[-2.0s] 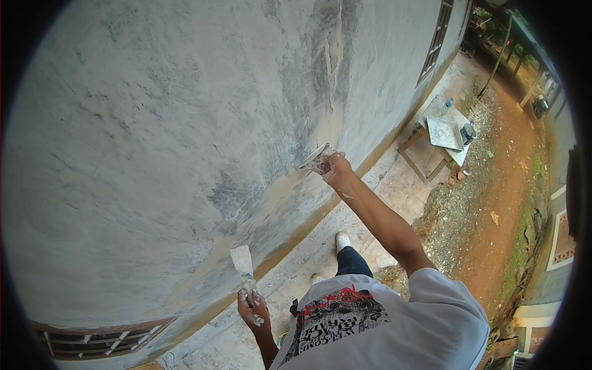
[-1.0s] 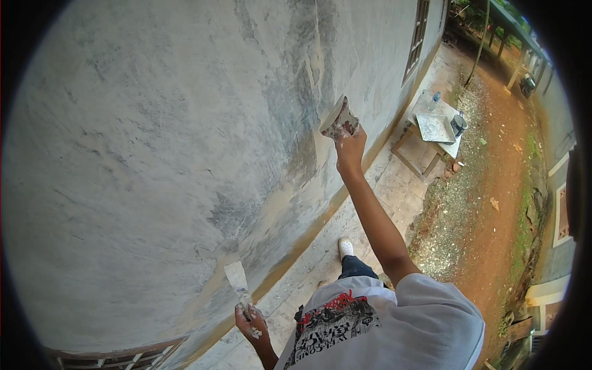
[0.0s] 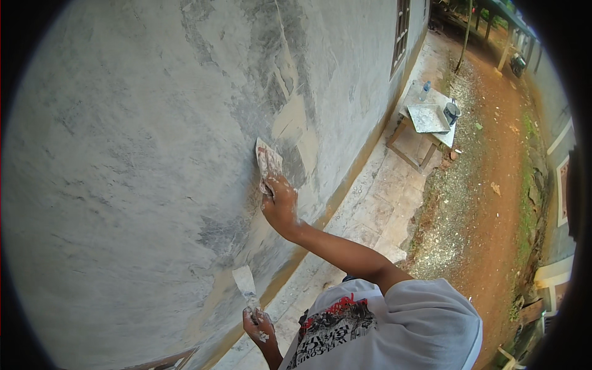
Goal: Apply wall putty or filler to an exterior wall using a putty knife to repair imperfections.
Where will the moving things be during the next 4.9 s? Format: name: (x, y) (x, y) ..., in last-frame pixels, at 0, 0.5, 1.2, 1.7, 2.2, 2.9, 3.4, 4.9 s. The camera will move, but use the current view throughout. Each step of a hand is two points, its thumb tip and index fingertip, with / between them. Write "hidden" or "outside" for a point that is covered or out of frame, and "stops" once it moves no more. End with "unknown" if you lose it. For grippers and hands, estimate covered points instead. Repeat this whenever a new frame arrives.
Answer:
wide red plastic putty scraper: (268, 163) (324, 137) (314, 181) (313, 151) (303, 107) (297, 38) (328, 176) (308, 184)
narrow metal putty knife: (247, 288) (248, 288) (243, 288) (253, 279) (256, 277) (261, 275) (248, 284) (249, 280)
left hand: (257, 311)/(259, 313) (257, 310)/(258, 312) (256, 312)/(256, 313) (262, 302)/(263, 303) (264, 301)/(265, 301) (270, 300)/(271, 302) (258, 308)/(258, 311) (254, 306)/(256, 307)
right hand: (275, 191)/(269, 174) (326, 147)/(322, 137) (321, 175)/(318, 173) (323, 144)/(316, 139) (313, 94)/(306, 89) (319, 32)/(301, 27) (332, 177)/(328, 170) (308, 197)/(308, 191)

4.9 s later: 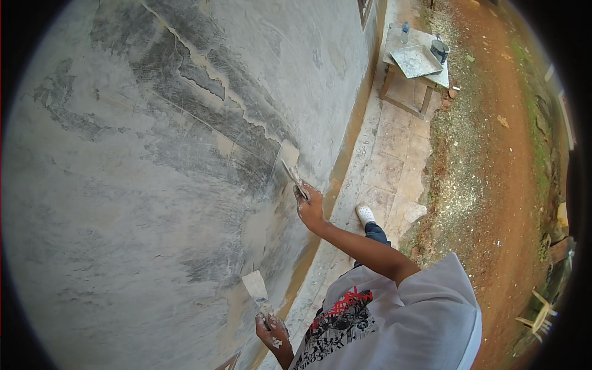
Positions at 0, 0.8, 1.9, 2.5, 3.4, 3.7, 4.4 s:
wide red plastic putty scraper: (294, 178) (269, 134) (257, 99) (235, 71) (321, 171) (307, 170) (281, 132)
narrow metal putty knife: (258, 292) (264, 291) (265, 291) (264, 295) (264, 299) (265, 296) (271, 284)
left hand: (270, 317)/(271, 318) (275, 315)/(277, 318) (277, 314)/(279, 316) (278, 318)/(280, 321) (277, 320)/(280, 323) (277, 318)/(280, 320) (282, 308)/(282, 307)
right hand: (299, 192)/(296, 185) (274, 163)/(271, 153) (265, 133)/(259, 123) (248, 110)/(241, 100) (324, 167)/(317, 159) (312, 167)/(308, 162) (286, 122)/(275, 117)

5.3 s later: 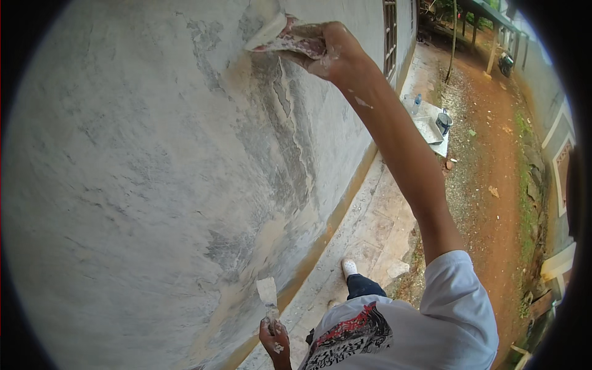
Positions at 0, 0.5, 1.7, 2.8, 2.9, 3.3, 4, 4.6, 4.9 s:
wide red plastic putty scraper: (285, 39) (333, 200) (301, 198) (284, 179) (274, 211) (290, 138) (259, 178) (326, 219) (324, 208)
narrow metal putty knife: (269, 299) (265, 281) (267, 277) (267, 282) (265, 282) (265, 287) (260, 295) stops
left hand: (277, 323)/(278, 322) (272, 306)/(273, 309) (264, 297)/(267, 300) (266, 303)/(270, 305) (265, 304)/(269, 305) (265, 309)/(268, 311) (258, 319)/(263, 319) (259, 321)/(262, 323) (259, 317)/(264, 318)
right hand: (304, 34)/(288, 31) (337, 202)/(334, 199) (299, 214)/(300, 205) (286, 201)/(283, 188) (280, 228)/(275, 215) (288, 164)/(288, 152) (265, 209)/(258, 193) (328, 216)/(324, 213) (329, 205)/(324, 200)

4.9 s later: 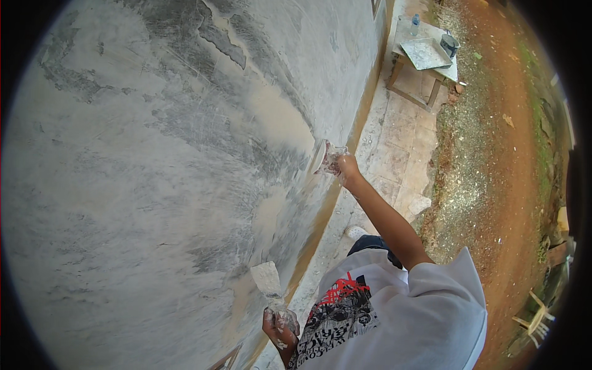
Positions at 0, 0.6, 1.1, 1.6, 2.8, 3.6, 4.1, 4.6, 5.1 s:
wide red plastic putty scraper: (330, 159) (316, 77) (199, 93) (306, 242) (312, 292) (296, 284) (288, 274) (315, 112) outside
narrow metal putty knife: (269, 286) (269, 274) (263, 288) (291, 291) (275, 304) (282, 317) (287, 304) (267, 293) (264, 283)
left hand: (275, 312)/(281, 312) (276, 300)/(281, 299) (270, 314)/(272, 312) (284, 318)/(286, 311) (284, 329)/(279, 322) (288, 329)/(278, 320) (291, 323)/(284, 315) (278, 316)/(277, 311) (274, 306)/(274, 304)
right hand: (335, 154)/(328, 150) (324, 93)/(322, 83) (210, 126)/(209, 117) (333, 235)/(322, 228) (329, 291)/(322, 279) (317, 293)/(314, 275) (318, 281)/(308, 263) (348, 93)/(327, 87) (182, 19)/(191, 13)

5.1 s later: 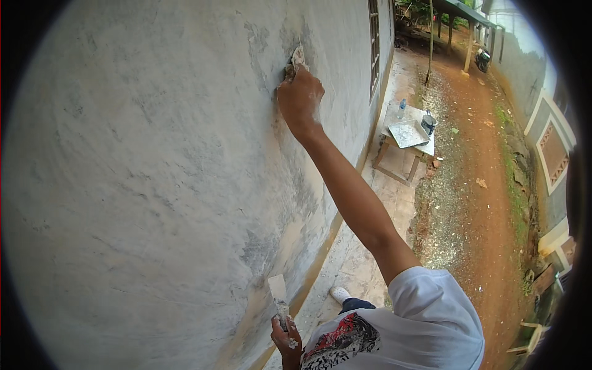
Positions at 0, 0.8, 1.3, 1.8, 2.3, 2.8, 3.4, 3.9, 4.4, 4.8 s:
wide red plastic putty scraper: (297, 61) (291, 111) (294, 112) (303, 112) (324, 89) (318, 94) (324, 67) (322, 78) (315, 80) (287, 102)
narrow metal putty knife: (279, 297) (285, 290) (285, 291) (284, 290) (289, 286) (283, 290) (279, 289) (279, 288) (275, 291) (272, 294)
left hand: (288, 319)/(287, 319) (291, 311)/(290, 313) (291, 312)/(291, 314) (288, 311)/(289, 314) (292, 309)/(292, 312) (288, 312)/(289, 316) (285, 312)/(284, 314) (286, 311)/(285, 313) (283, 314)/(283, 316) (270, 318)/(270, 309)
right hand: (292, 79)/(293, 78) (305, 115)/(302, 111) (312, 122)/(303, 111) (321, 120)/(312, 111) (331, 111)/(322, 106) (328, 103)/(318, 101) (327, 79)/(326, 81) (325, 93)/(320, 95) (323, 93)/(321, 96) (304, 108)/(303, 109)

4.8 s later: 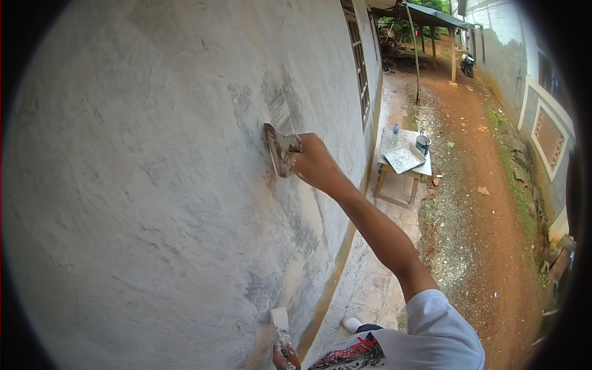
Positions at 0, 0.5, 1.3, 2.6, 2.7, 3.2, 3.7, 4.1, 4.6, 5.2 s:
wide red plastic putty scraper: (281, 150) (275, 148) (342, 268) (440, 177) (447, 166) (451, 147) (424, 122) (413, 114) (401, 120) (397, 151)
narrow metal putty knife: (281, 327) (280, 327) (302, 329) (418, 195) (430, 180) (438, 142) (414, 123) (407, 112) (404, 120) (410, 159)
left hand: (280, 349)/(280, 341) (280, 354)/(279, 342) (303, 350)/(304, 351) (415, 205)/(415, 206) (426, 186)/(426, 188) (434, 146)/(434, 148) (416, 126)/(415, 127) (412, 116)/(411, 116) (413, 123)/(410, 124) (424, 166)/(419, 166)
right hand: (297, 154)/(296, 155) (293, 154)/(288, 151) (349, 269)/(346, 269) (443, 182)/(443, 180) (451, 168)/(451, 166) (451, 149)/(451, 146) (429, 120)/(428, 121) (417, 113)/(416, 113) (406, 117)/(402, 117) (400, 144)/(394, 145)

